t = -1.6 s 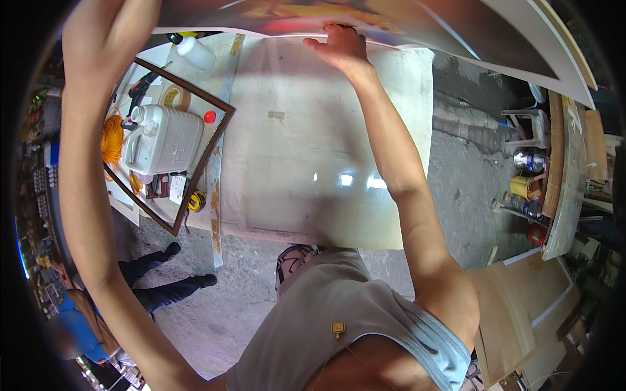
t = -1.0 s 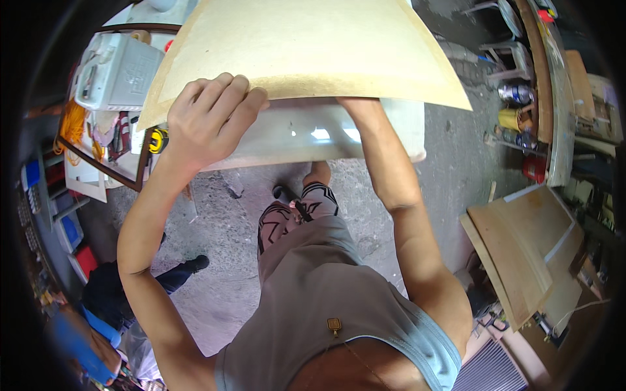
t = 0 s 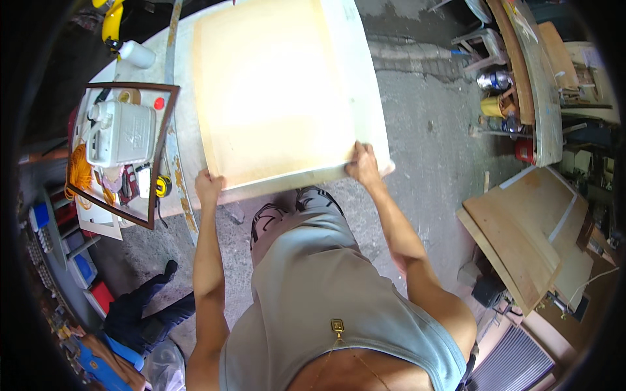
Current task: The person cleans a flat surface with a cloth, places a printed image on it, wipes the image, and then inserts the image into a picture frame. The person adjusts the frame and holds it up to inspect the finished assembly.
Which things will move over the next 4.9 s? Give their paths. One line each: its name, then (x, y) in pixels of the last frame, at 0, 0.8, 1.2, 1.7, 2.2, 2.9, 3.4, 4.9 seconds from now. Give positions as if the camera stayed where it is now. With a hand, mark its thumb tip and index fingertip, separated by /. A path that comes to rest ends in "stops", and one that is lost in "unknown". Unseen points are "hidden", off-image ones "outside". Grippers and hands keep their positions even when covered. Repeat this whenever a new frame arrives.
religious print with white border and tan backing: (274, 90) (271, 88) (270, 85) (272, 84) (270, 86) (259, 1) outside (282, 105)
left hand: (220, 178)/(210, 171) (225, 191)/(214, 184) (201, 96)/(192, 94) (202, 96)/(201, 98) (200, 104)/(202, 101) (151, 10)/(152, 7) (146, 18)/(140, 15) (170, 135)/(177, 129)
right hand: (351, 163)/(357, 141) (351, 174)/(357, 156) (336, 76)/(346, 73) (341, 73)/(345, 75) (343, 66)/(340, 72) outside outside (395, 88)/(387, 76)

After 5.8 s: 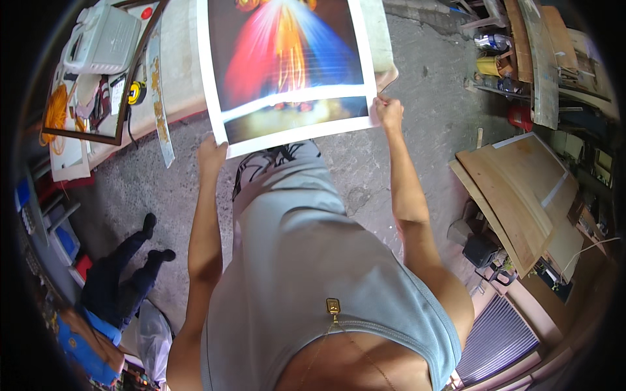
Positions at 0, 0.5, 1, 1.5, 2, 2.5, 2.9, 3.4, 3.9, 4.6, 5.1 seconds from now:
religious print with white border and tan backing: (289, 54) (284, 43) (281, 44) (283, 41) (283, 42) (284, 43) (283, 24) (280, 9) (286, 31) (286, 43) (283, 43)
left hand: (224, 142)/(217, 141) (202, 111)/(191, 99) outside outside (187, 35)/(185, 37) (204, 54)/(198, 53) (197, 35)/(194, 34) (206, 75)/(191, 72) (219, 98)/(216, 111) (209, 96)/(212, 105) (213, 93)/(212, 102)
right hand: (375, 98)/(377, 94) (383, 64)/(390, 60) outside outside outside/(368, 0) (360, 16)/(368, 19) outside/(367, 1) (374, 14)/(382, 16) (375, 70)/(372, 77) (367, 66)/(368, 74) (365, 64)/(367, 72)

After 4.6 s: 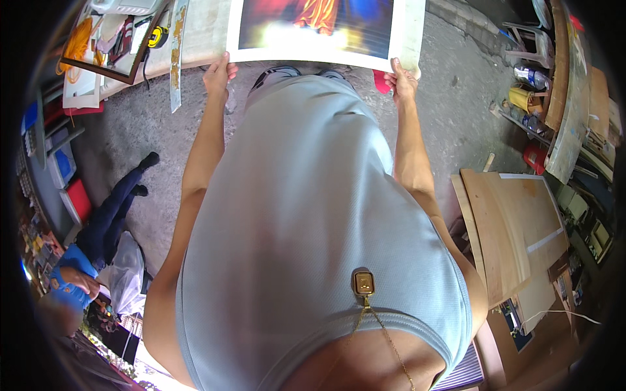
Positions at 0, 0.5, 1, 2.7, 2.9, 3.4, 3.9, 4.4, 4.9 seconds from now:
religious print with white border and tan backing: (318, 18) (316, 17) (314, 15) outside outside outside outside outside outside
left hand: (228, 53)/(230, 61) (233, 50)/(230, 58) (235, 51)/(232, 60) (286, 64)/(290, 66) (283, 60)/(292, 69) (280, 51)/(291, 62) (245, 49)/(248, 62) outside outside
right hand: (392, 60)/(391, 69) (391, 58)/(391, 66) (390, 58)/(389, 67) outside outside outside outside (437, 4)/(440, 14) (434, 10)/(443, 13)

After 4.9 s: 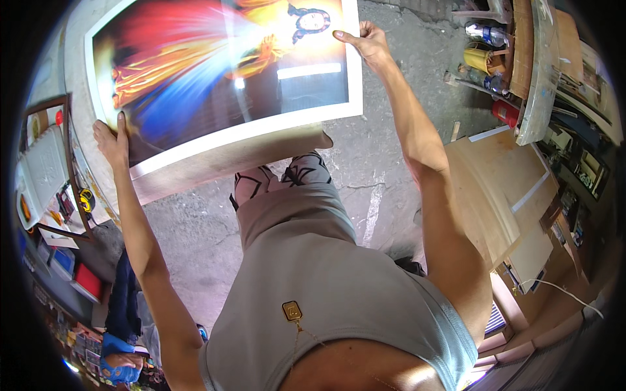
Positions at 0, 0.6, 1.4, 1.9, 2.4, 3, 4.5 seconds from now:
religious print with white border and tan backing: (220, 59) (218, 64) (212, 51) (229, 42) (216, 40) (216, 53) (219, 58)
small white, pink and navy cloth: hidden hidden hidden (59, 216) (53, 225) (307, 112) (390, 118)
left hand: (119, 117)/(99, 122) (119, 115)/(103, 124) (122, 127)/(99, 136) (65, 213)/(63, 220) (53, 231)/(49, 226) (241, 127)/(230, 93) (305, 67)/(300, 41)
right hand: (334, 34)/(349, 30) (342, 31)/(347, 30) (373, 31)/(367, 27) (370, 53)/(380, 51) (243, 72)/(251, 66) (289, 142)/(297, 105) (374, 128)/(388, 112)

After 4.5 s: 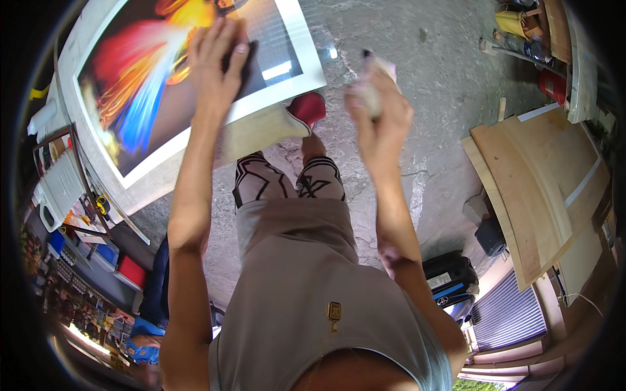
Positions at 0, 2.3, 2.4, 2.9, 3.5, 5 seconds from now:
religious print with white border and tan backing: (176, 64) (128, 77) (128, 77) (145, 68) (155, 65) (190, 59)
small white, pink and navy cloth: (374, 86) (121, 172) (125, 184) (323, 5) outside (410, 109)
left hand: (246, 47)/(232, 23) (96, 151)/(96, 142) (97, 151)/(97, 143) (114, 132)/(109, 130) (114, 130)/(107, 134) (141, 54)/(123, 38)
right hand: (350, 102)/(371, 78) (124, 183)/(118, 177) (128, 197)/(123, 192) (304, 3)/outside outside (388, 116)/(402, 109)

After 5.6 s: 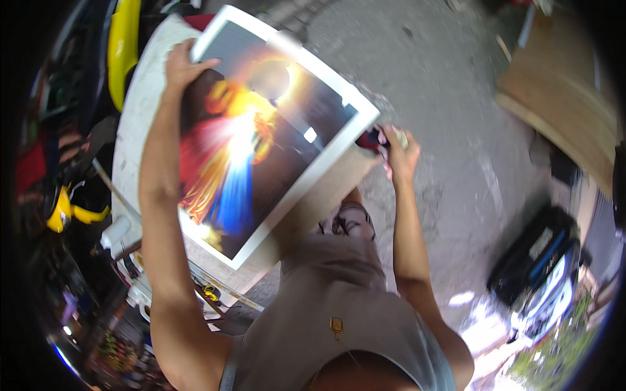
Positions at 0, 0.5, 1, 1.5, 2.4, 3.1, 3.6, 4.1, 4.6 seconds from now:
religious print with white border and tan backing: (249, 137) (246, 137) (242, 139) (247, 139) (263, 139) (259, 135) (259, 136) (255, 136) (254, 141)
small white, pink and navy cloth: (389, 144) (391, 144) (436, 128) (383, 141) (336, 72) (362, 73) (356, 39) (287, 17) outside
left hand: (214, 62)/(191, 41) (202, 57)/(188, 42) (194, 56)/(184, 41) (206, 55)/(188, 44) (198, 220)/(187, 234) (197, 223)/(188, 235) stops
right hand: (387, 127)/(388, 136) (393, 135)/(392, 138) (393, 131)/(395, 118) (394, 131)/(389, 127) (327, 74)/(323, 60) (348, 78)/(346, 65) (347, 44)/(342, 38) (284, 40)/(273, 32) (269, 9)/(265, 5)

